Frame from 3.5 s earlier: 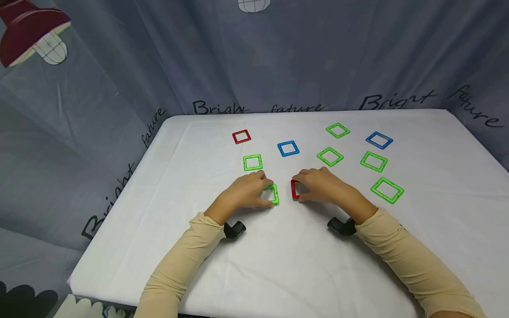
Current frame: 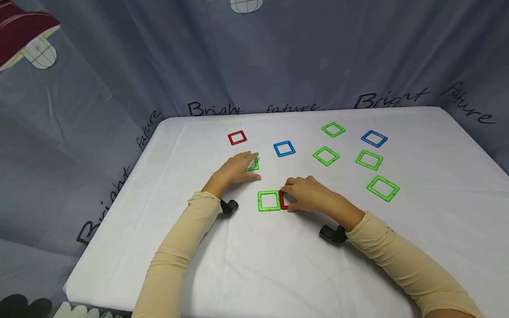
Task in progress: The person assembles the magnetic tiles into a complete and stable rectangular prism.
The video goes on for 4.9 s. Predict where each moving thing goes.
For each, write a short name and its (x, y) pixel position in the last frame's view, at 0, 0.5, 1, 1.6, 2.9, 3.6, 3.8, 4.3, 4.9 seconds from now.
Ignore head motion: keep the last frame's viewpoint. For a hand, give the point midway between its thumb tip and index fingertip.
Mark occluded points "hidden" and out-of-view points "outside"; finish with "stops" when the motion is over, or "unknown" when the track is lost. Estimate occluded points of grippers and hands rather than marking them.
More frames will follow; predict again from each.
green square magnetic tile: (250, 163) (249, 169) (248, 180) (252, 190) (259, 197) stops
left hand: (266, 165) (262, 170) (260, 179) (265, 190) (268, 197) stops

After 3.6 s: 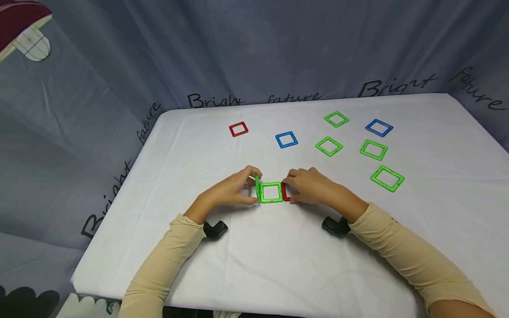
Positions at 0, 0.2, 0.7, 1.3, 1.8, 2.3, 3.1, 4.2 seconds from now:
red and green square magnetic tile: (239, 129) (239, 129) (239, 129) (239, 129) (239, 129) (239, 129) (238, 130) (251, 144)
right hand: (294, 194) (294, 193) (293, 193) (287, 193) (286, 192) (257, 143) (249, 137) (262, 145)

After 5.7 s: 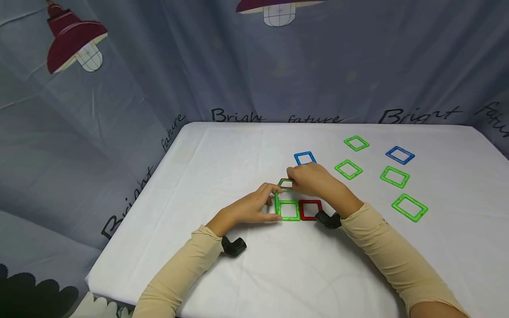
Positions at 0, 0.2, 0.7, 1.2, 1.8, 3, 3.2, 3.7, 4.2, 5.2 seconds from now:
blue square magnetic tile: (305, 159) (305, 159) (305, 159) (305, 159) (305, 159) (305, 159) (305, 159) (305, 162) (306, 170) (308, 172)
right hand: (301, 184) (301, 184) (299, 189) (299, 192) (298, 192) (299, 179) (303, 175) (308, 175) stops

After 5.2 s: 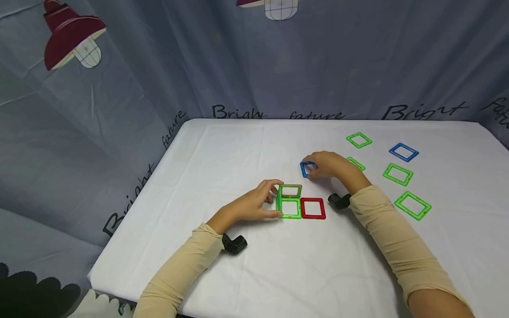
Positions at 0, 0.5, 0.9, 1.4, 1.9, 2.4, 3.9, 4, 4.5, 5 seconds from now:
blue square magnetic tile: (309, 170) (309, 175) (312, 183) (312, 189) stops
right hand: (311, 170) (310, 175) (313, 184) (315, 190) (314, 188) (313, 186) (314, 189) (314, 189) (318, 183) (337, 172)

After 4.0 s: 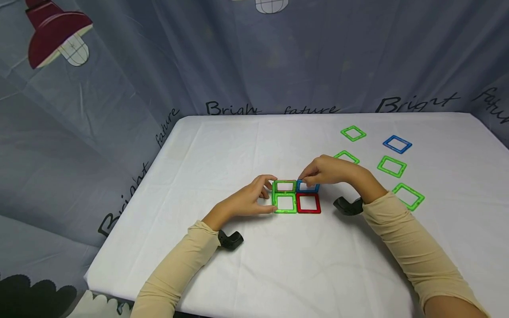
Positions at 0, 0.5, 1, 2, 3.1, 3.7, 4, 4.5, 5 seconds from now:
green square magnetic tile: (346, 159) (346, 159) (346, 159) (344, 159) (339, 164) (330, 178) (331, 189) (328, 195) (324, 195)
right hand: (309, 183) (313, 177) (332, 165) (349, 156) (342, 163) (331, 176) (330, 184) (327, 187) (325, 188)

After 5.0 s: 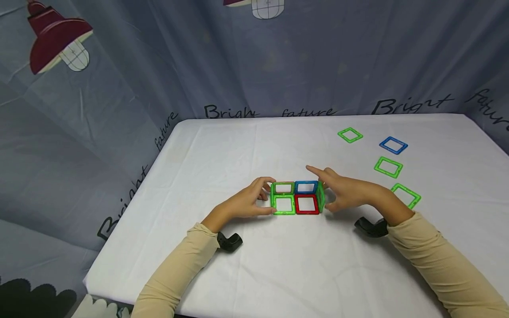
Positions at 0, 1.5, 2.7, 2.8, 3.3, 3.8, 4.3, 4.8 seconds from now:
green square magnetic tile: (388, 167) (385, 169) (366, 176) (366, 176) (352, 167) (326, 169) (298, 194) (285, 207)
right hand: (323, 189) (390, 169) (374, 166) (372, 166) (358, 162) (335, 166) (305, 191) (289, 207)

